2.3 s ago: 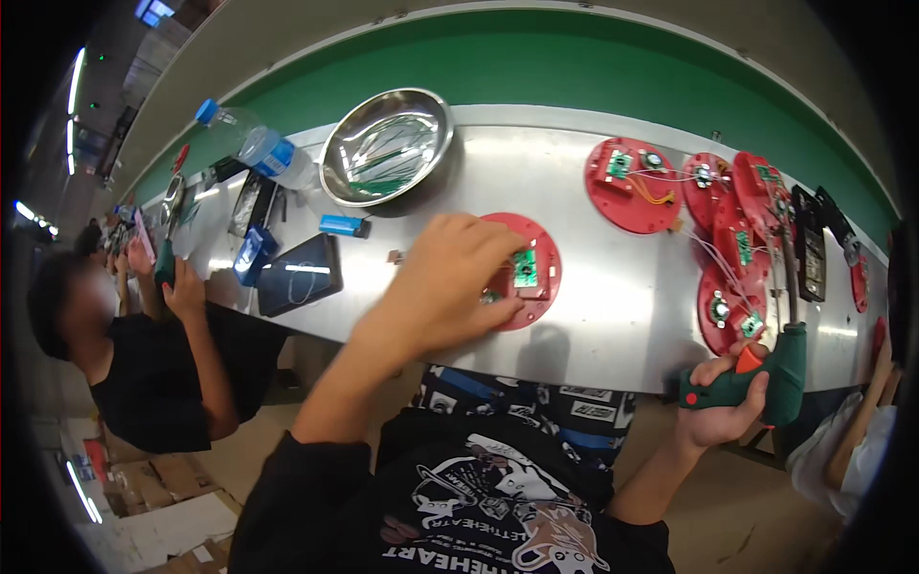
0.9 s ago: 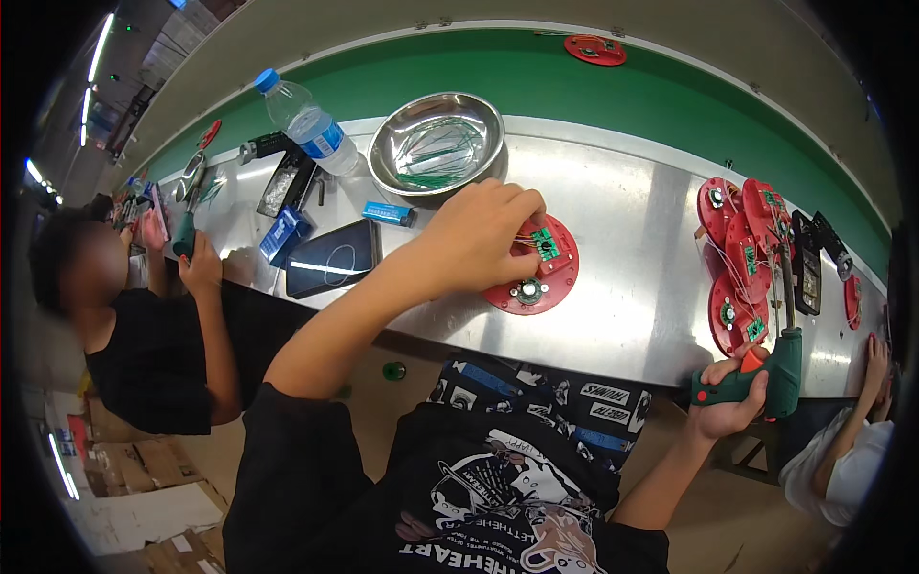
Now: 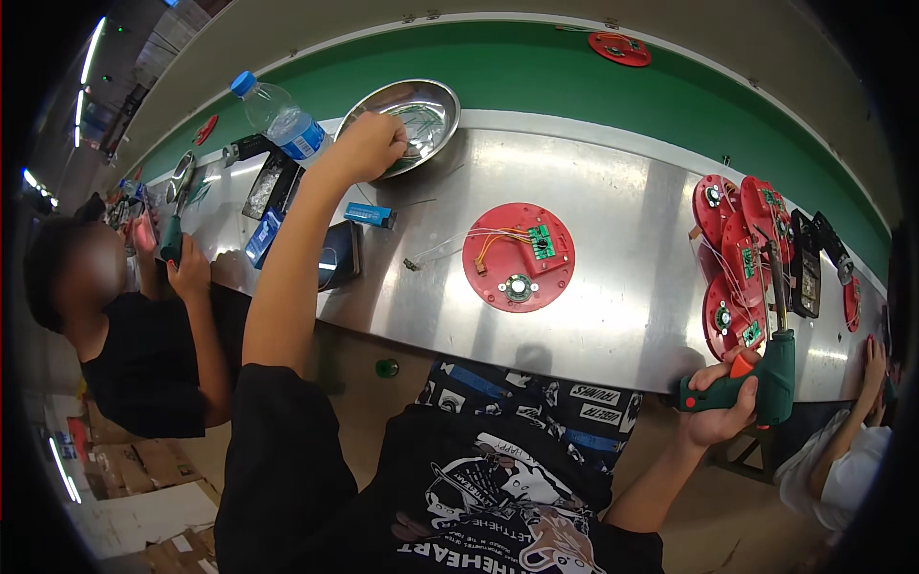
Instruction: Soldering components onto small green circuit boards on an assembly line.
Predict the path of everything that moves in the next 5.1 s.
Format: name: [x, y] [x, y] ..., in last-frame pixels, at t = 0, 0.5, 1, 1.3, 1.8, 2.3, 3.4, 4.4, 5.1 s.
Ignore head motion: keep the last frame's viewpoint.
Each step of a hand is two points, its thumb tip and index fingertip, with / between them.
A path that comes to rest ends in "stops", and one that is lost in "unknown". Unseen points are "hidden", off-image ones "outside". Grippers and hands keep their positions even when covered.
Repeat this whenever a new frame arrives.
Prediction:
green soldering gun: [774, 373] [770, 372] [740, 381] [675, 351] [671, 347] [679, 341] [678, 351] [691, 355] [682, 360]
thin green wire: hidden [392, 125] [513, 230] [528, 243] stops
left hand: [398, 148]/[395, 144] [387, 123]/[384, 125] [498, 231]/[502, 224] [514, 253]/[514, 246] [518, 256]/[517, 249] [518, 258]/[516, 249] [518, 254]/[518, 247] [520, 254]/[520, 246] [512, 265]/[519, 251]
right hand: [756, 381]/[744, 347] [750, 379]/[741, 347] [703, 392]/[707, 339] [632, 382]/[642, 336] [633, 380]/[639, 335] [642, 374]/[642, 335] [635, 379]/[642, 340] [644, 383]/[654, 331] [633, 383]/[641, 356]

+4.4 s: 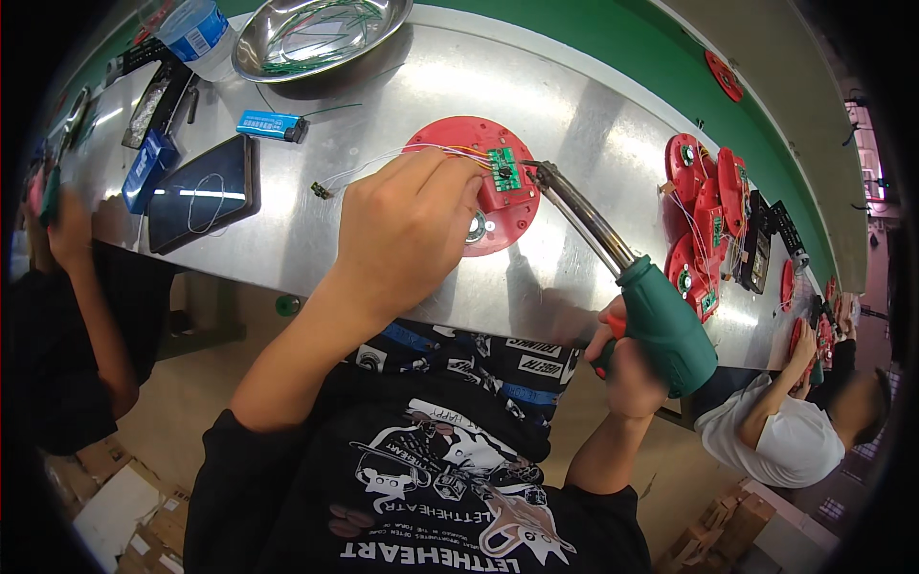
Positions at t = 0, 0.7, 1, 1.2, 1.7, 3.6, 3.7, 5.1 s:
green soldering gun: [666, 324] [651, 326] [644, 320] [642, 321] [651, 312] [735, 410] [736, 404] [728, 342]
red disc with circuit board: [732, 191] [732, 191] [732, 191] [732, 191] [732, 191] [550, 173] [547, 166] [512, 194]
left hand: [473, 182]/[474, 172] [462, 195]/[475, 179] [466, 199]/[468, 193] [466, 199]/[465, 196] [467, 198]/[467, 194] [544, 158]/[599, 168] [545, 151]/[593, 150] [540, 261]/[552, 241]
right hand: [614, 349]/[624, 291] [595, 345]/[604, 315] [591, 341]/[599, 314] [591, 341]/[597, 315] [601, 342]/[610, 290] [721, 409]/[718, 370] [721, 403]/[716, 363] [713, 344]/[700, 307]

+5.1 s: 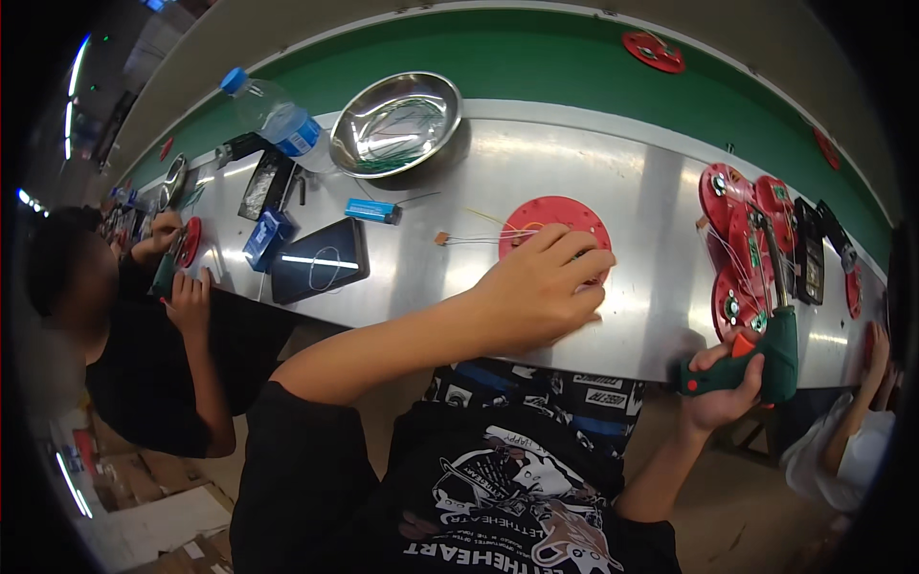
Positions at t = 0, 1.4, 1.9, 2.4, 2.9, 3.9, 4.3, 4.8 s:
green soldering gun: [777, 354] [745, 349] [680, 380] [683, 377] [690, 371] [683, 380] stops
thin green wire: hidden [513, 168] [560, 250] [558, 250] [559, 245] [563, 251] stops
left hand: [586, 303]/[591, 284] [476, 179]/[491, 168] [541, 257]/[549, 249] stops
right hand: [762, 359]/[746, 325] [717, 360]/[715, 316] [633, 397]/[642, 373] [645, 396]/[652, 358] [645, 394]/[654, 353] [640, 394]/[650, 369] [645, 397]/[652, 364] [645, 398]/[660, 359]

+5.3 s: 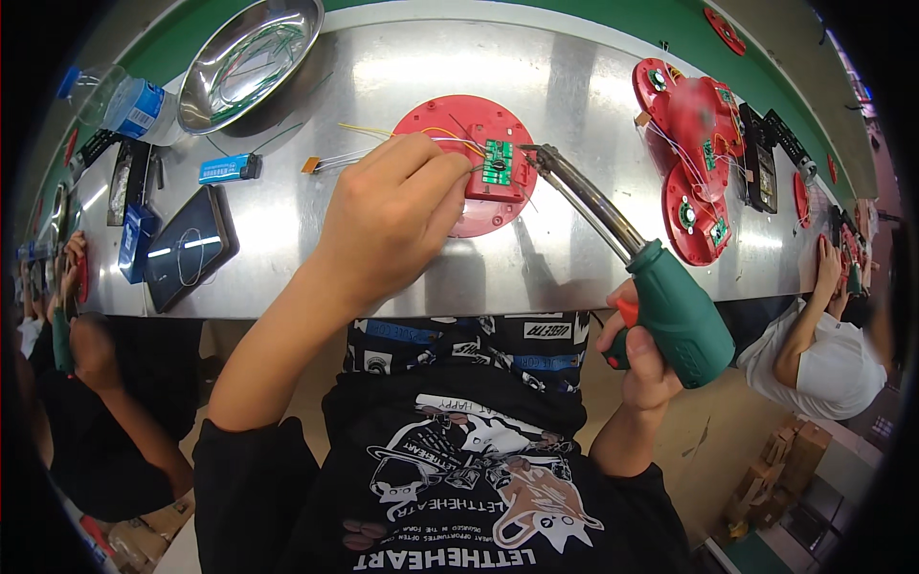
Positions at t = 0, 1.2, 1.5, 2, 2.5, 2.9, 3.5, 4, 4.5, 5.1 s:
green soldering gun: [679, 311] [757, 337] [755, 377] [751, 396] [762, 368] [755, 346] [757, 320] [744, 292] [747, 296] [743, 306]
red disc with circuit board: [465, 165] [487, 163] outside outside stops
red disc with circuit board: [704, 143] [704, 143] [704, 143] [717, 151] [472, 169] [428, 174] [430, 181] stops
left hand: [456, 179]/[461, 170] [450, 201]/[484, 96] [584, 36]/[587, 1] [699, 157]/[680, 104] [496, 126]/[509, 61] [428, 186]/[442, 140] [326, 80]/[339, 36] [251, 70]/[254, 66] [270, 78]/[265, 85] [271, 78]/[266, 77]
right hand: [630, 336]/[642, 277] [739, 345]/[721, 305] [742, 379]/[733, 346] [742, 393]/[736, 362] [746, 366]/[736, 330] [738, 349]/[722, 311] [737, 324]/[719, 290] [723, 301]/[699, 263] [725, 307]/[701, 266] [719, 316]/[698, 276]

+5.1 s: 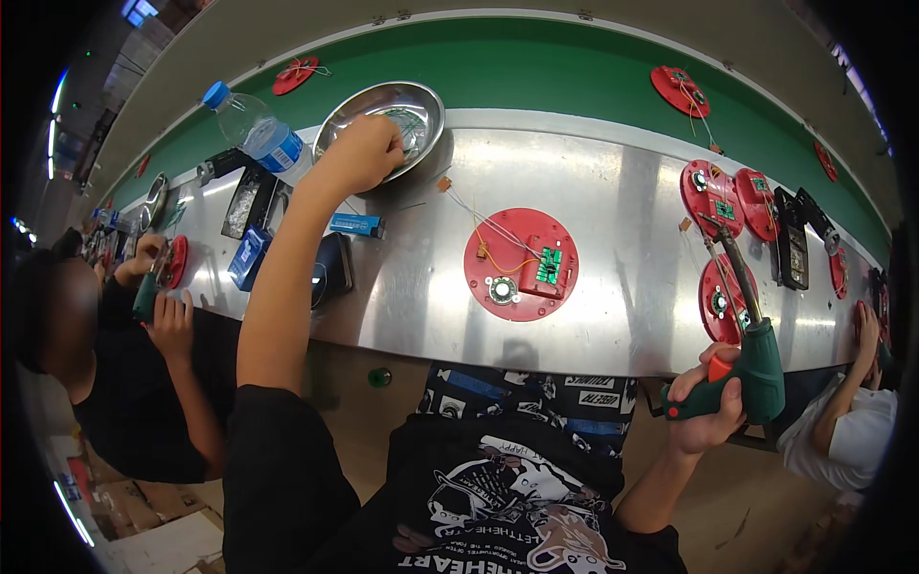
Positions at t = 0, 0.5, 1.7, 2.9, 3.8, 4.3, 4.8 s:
green soldering gun: [760, 370] [745, 376] [668, 378] [673, 375] [668, 382] [660, 385] [664, 390]
thin green wire: [404, 145] [460, 171] [540, 262] [532, 261] [537, 265] stops
left hand: [393, 154]/[389, 152] [444, 185]/[449, 172] [521, 269]/[527, 263] [509, 268]/[535, 236] [515, 272]/[525, 262] stops
right hand: [739, 380]/[724, 348] [713, 388]/[710, 343] [629, 401]/[635, 359] [631, 396]/[639, 353] [630, 402]/[636, 362] [623, 402]/[625, 371] [626, 409]/[630, 374]

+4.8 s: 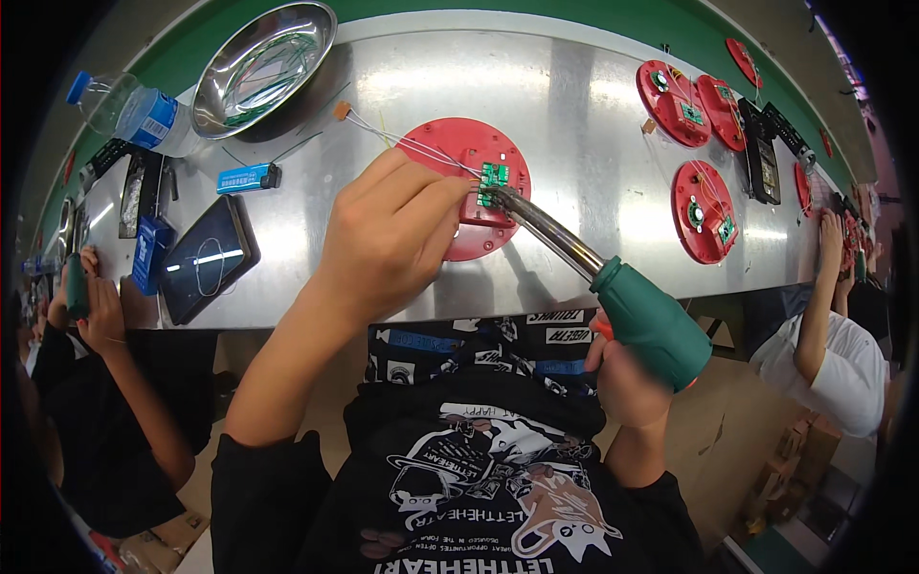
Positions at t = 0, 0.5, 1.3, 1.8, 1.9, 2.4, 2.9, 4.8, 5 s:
green soldering gun: [650, 321] [660, 315] [732, 304] [754, 271] [755, 277] [751, 278] [752, 272] [753, 258] [755, 259]
red disc with circuit board: [459, 188] [459, 188] [464, 177] outside outside stops
red disc with circuit board: outside outside outside outside outside outside [454, 135] [438, 178] [438, 178]
left hand: [450, 200]/[463, 183] [452, 198]/[464, 184] [446, 205]/[459, 184] outside outside outside [432, 112]/[494, 84] [231, 43]/[231, 37] [235, 51]/[240, 35]
right hand: [608, 348]/[607, 305] [611, 343]/[610, 303] [697, 317]/[692, 259] [741, 276]/[721, 244] [739, 279]/[720, 246] [735, 279]/[716, 248] [739, 272]/[722, 242] [736, 259]/[723, 232] [735, 260]/[721, 233]

